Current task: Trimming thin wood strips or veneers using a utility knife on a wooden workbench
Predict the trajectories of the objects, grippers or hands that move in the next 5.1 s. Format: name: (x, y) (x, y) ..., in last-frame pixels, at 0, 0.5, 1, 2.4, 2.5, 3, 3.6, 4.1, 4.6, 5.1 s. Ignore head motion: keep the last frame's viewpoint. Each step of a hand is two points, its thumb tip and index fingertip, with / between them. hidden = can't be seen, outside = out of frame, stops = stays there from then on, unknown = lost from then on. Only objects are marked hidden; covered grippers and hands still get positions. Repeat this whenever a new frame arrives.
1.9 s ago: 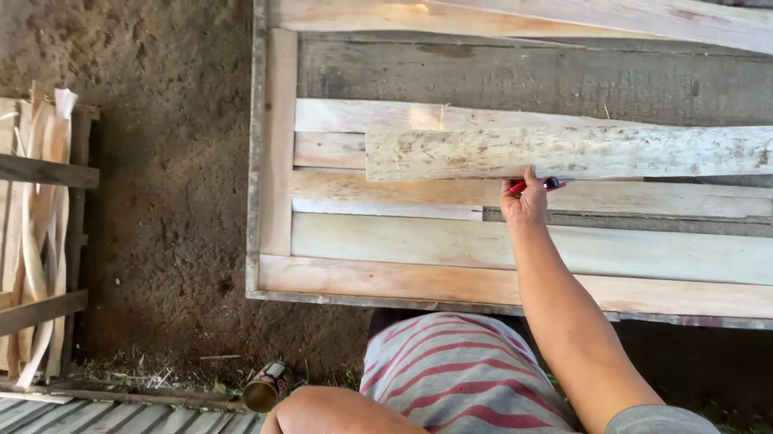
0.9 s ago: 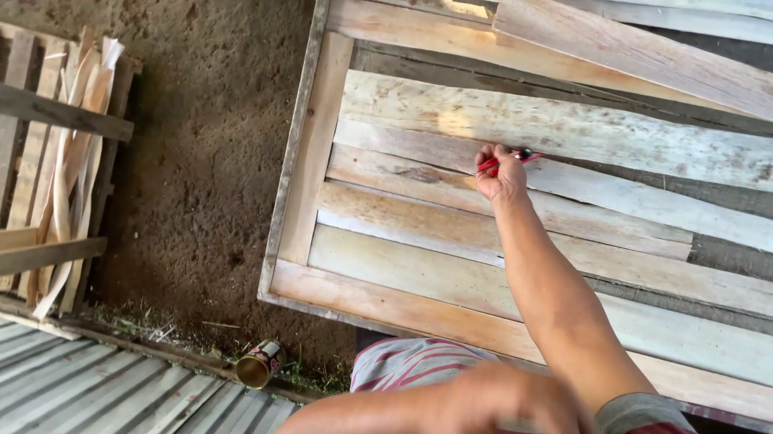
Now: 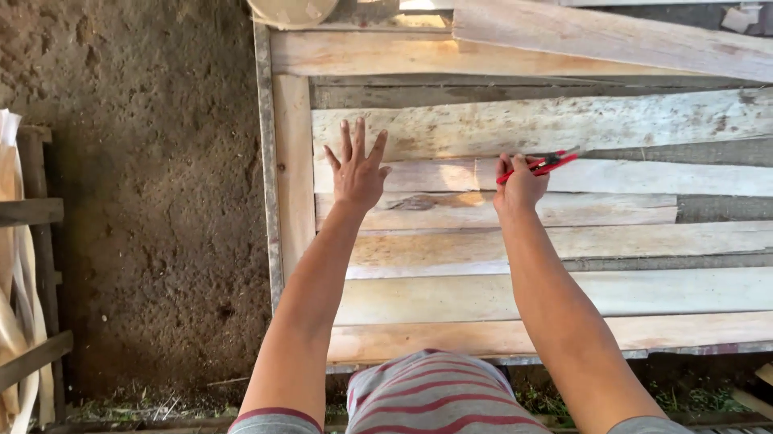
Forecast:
red utility knife: (541, 165) (499, 122) (501, 121) (493, 122) (493, 123) (558, 136) (555, 113) (556, 114) (556, 111) (550, 115)
long speckled veneer strip: (556, 124) (557, 113) (561, 112) (576, 116) (577, 115) (595, 114) (592, 97) stops
left hand: (386, 170)/(386, 132) (379, 152)/(383, 122) (389, 146)/(388, 115) (405, 145)/(390, 113) (405, 145)/(390, 114) (410, 143)/(388, 110) (412, 125)/(391, 89) (415, 134)/(392, 85) stops
right hand: (518, 153)/(527, 156) (510, 142)/(511, 124) (511, 140)/(511, 121) (507, 142)/(506, 120) (507, 142)/(506, 120) (557, 145)/(568, 127) (555, 131)/(565, 105) (556, 127)/(566, 103) (556, 126)/(565, 104) (548, 129)/(555, 107)

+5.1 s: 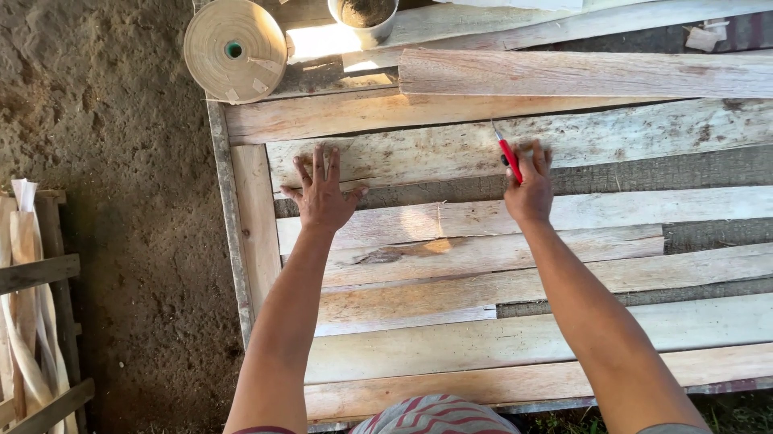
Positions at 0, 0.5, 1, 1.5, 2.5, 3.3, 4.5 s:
red utility knife: (507, 154) (492, 154) (499, 150) (543, 137) (479, 153) stops
left hand: (363, 191)/(335, 147) (371, 189)/(342, 145) (431, 186)/(414, 139) (451, 178)/(438, 132) (450, 173)/(447, 127) (454, 169)/(446, 130) (466, 162)/(468, 127)
right hand: (507, 168)/(511, 147) (495, 171)/(499, 148) (510, 169)/(510, 147) (551, 156)/(558, 129) (477, 177)/(480, 162) stops

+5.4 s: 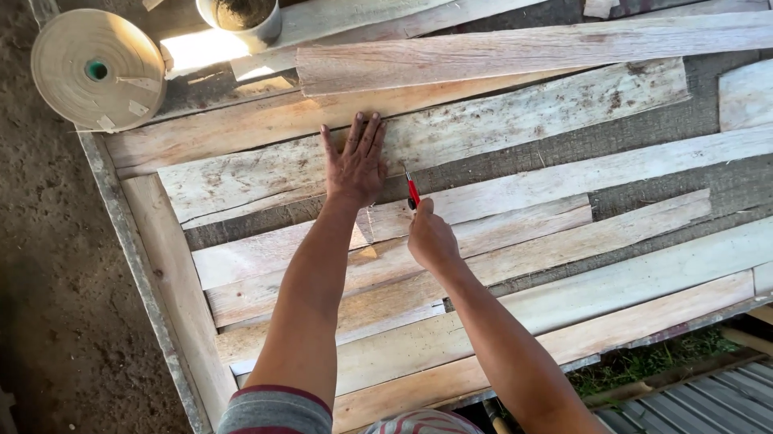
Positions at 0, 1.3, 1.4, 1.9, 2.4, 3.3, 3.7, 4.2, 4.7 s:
red utility knife: (412, 192) (405, 148) (404, 148) (402, 148) (408, 170) (414, 196) (422, 188) (404, 144) (403, 144)
left hand: (386, 161)/(385, 123) (391, 160)/(387, 124) (391, 160)/(387, 123) (389, 160)/(385, 125) (389, 160)/(385, 123) (393, 172)/(387, 124) stops
right hand: (412, 224)/(418, 219) (404, 173)/(411, 168) (403, 173)/(411, 168) (401, 174)/(412, 159) (408, 198)/(415, 189) (414, 226)/(418, 222) (421, 216)/(425, 216) (405, 172)/(413, 167) (403, 172)/(412, 163)

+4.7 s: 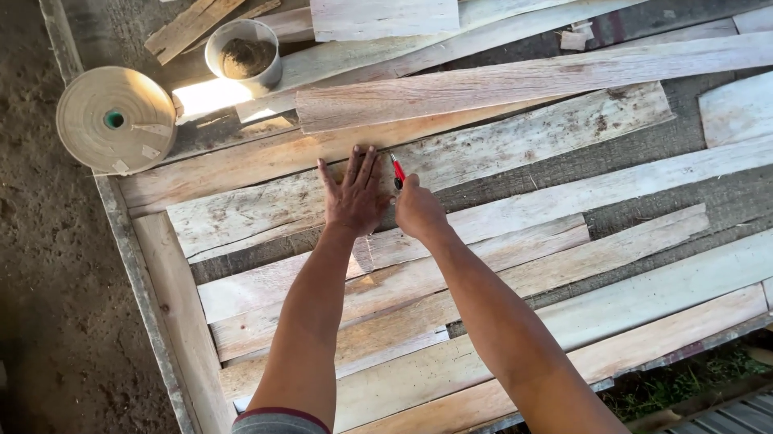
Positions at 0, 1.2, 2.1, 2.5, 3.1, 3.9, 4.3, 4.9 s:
red utility knife: (397, 171) (408, 219) (404, 185) (405, 197) (410, 219) (409, 223) (411, 230) (514, 175)
long speckled veneer strip: (447, 160) (447, 160) (447, 160) (447, 160) (447, 160) (447, 160) (447, 160) (559, 143)
left hand: (394, 196)/(381, 156) (396, 194)/(381, 154) (395, 193)/(381, 155) (396, 193)/(381, 154) (390, 195)/(381, 156) (390, 199)/(384, 155) (393, 197)/(383, 150) (408, 178)/(388, 156)
right hand: (398, 197)/(407, 189) (410, 247)/(414, 242) (409, 212)/(414, 206) (404, 227)/(412, 217) (411, 252)/(416, 243) (413, 265)/(423, 245) (418, 254)/(419, 253) (493, 181)/(499, 179)

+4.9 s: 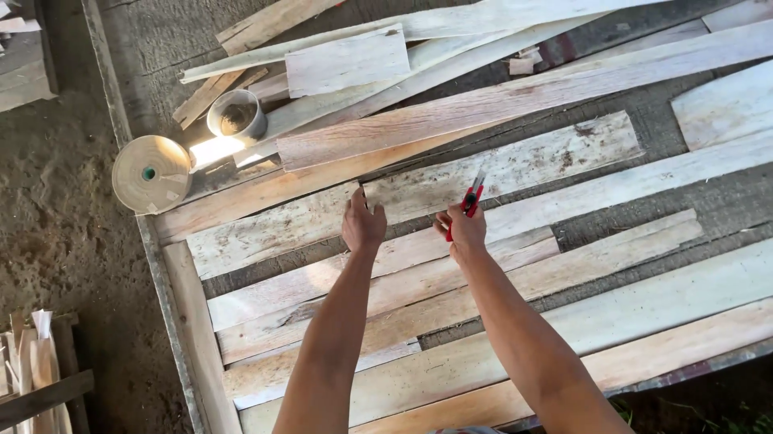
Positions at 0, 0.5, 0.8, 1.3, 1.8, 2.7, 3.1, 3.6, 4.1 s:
red utility knife: (471, 199) (490, 199) (493, 145) (450, 65) (520, 117) (524, 95) (544, 17) (453, 154) (420, 253)
long speckled veneer strip: (505, 168) (508, 162) (523, 85) (443, 18) stops
long pinkish grained veneer strip: (531, 93) (531, 93) (531, 93) (531, 93) (513, 95) (503, 75) outside (316, 129) (316, 129)
left hand: (379, 208)/(361, 190) (379, 194)/(383, 191) (365, 156)/(366, 152) (328, 82)/(317, 70) (328, 150)/(310, 149) (322, 160)/(304, 164) (321, 117)/(304, 120) (309, 204)/(297, 189) (362, 288)/(340, 259)
right hand: (450, 206)/(460, 204) (467, 196)/(479, 196) (468, 144)/(479, 144) (425, 77)/(441, 66) (491, 116)/(510, 117) (495, 102)/(513, 99) (509, 34)/(528, 28) (432, 167)/(442, 163) (428, 262)/(431, 250)

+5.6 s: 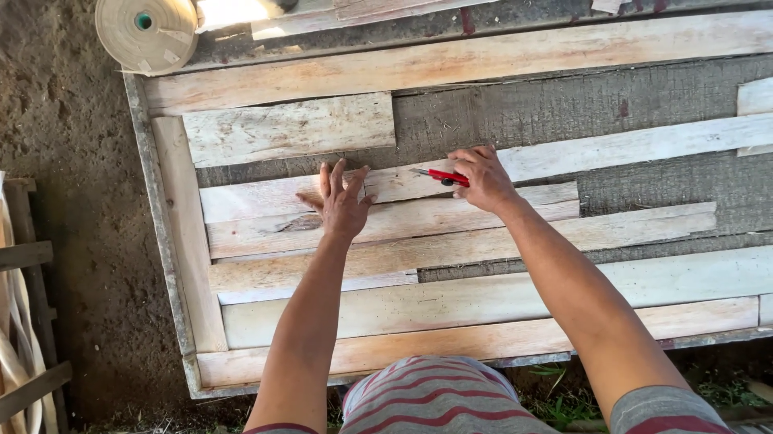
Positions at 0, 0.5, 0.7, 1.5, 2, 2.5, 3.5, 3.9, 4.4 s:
red utility knife: (447, 177) (480, 162) (512, 159) (389, 110) (392, 111) (402, 106) (396, 105) (488, 63) outside
short speckled veneer piece: (290, 129) (290, 129) (290, 129) (288, 128) (284, 129) (280, 125) (276, 122) (302, 109) (302, 109)
long pinkish grained veneer strip: (399, 6) (399, 6) (399, 6) (399, 6) (399, 6) (399, 6) (399, 6) (399, 6) outside
long narrow white veneer strip: (592, 152) (618, 142) (644, 140) (634, 151) stops
left hand: (374, 197)/(368, 169) (379, 206)/(360, 166) (376, 203)/(360, 166) (256, 132)/(207, 107) (253, 132)/(207, 105) (250, 125)/(207, 102) (254, 130)/(208, 96) (304, 76)/(291, 62) outside/(376, 17)
right hand: (454, 196)/(456, 177) (490, 175)/(492, 162) (519, 178)/(522, 159) (382, 137)/(394, 123) (381, 137)/(393, 126) (380, 131)/(394, 124) (385, 126)/(398, 120) (455, 72)/(468, 74) outside

